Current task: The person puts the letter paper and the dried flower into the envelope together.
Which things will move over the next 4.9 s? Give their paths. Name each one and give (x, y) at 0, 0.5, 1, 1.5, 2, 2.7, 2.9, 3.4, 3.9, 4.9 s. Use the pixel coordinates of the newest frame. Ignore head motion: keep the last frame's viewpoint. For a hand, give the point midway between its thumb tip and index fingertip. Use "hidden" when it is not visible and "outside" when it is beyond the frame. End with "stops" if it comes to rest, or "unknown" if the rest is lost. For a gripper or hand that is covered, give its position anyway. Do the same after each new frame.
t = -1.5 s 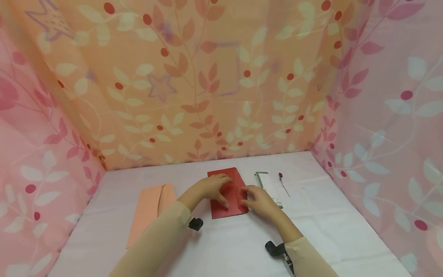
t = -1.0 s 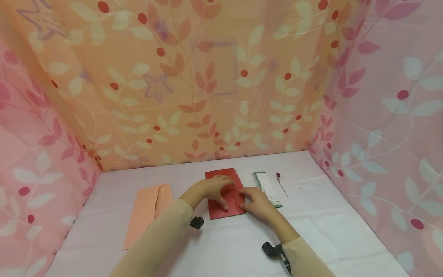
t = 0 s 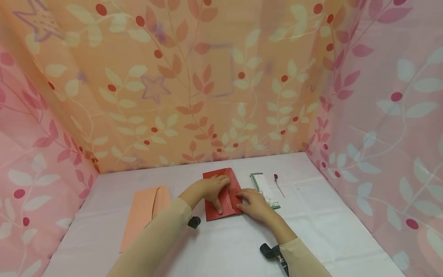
right hand: (236, 201) (235, 201) (235, 201) (236, 197) (249, 187) (269, 192) (271, 195) stops

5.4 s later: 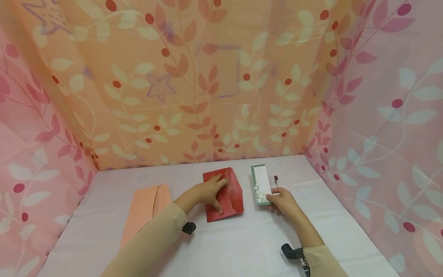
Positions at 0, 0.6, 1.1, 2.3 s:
green-bordered white letter paper: (262, 185) (250, 186) (239, 188) (235, 191)
right hand: (268, 196) (256, 196) (246, 198) (239, 192)

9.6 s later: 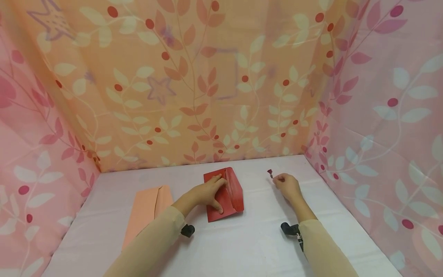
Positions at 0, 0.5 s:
right hand: (274, 181) (265, 179)

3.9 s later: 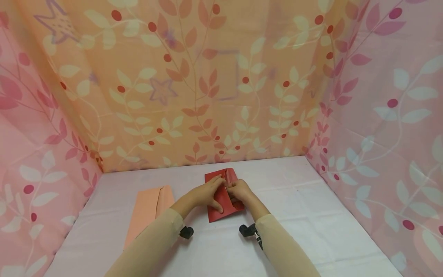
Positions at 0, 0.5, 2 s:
right hand: (224, 192) (223, 191) (237, 187)

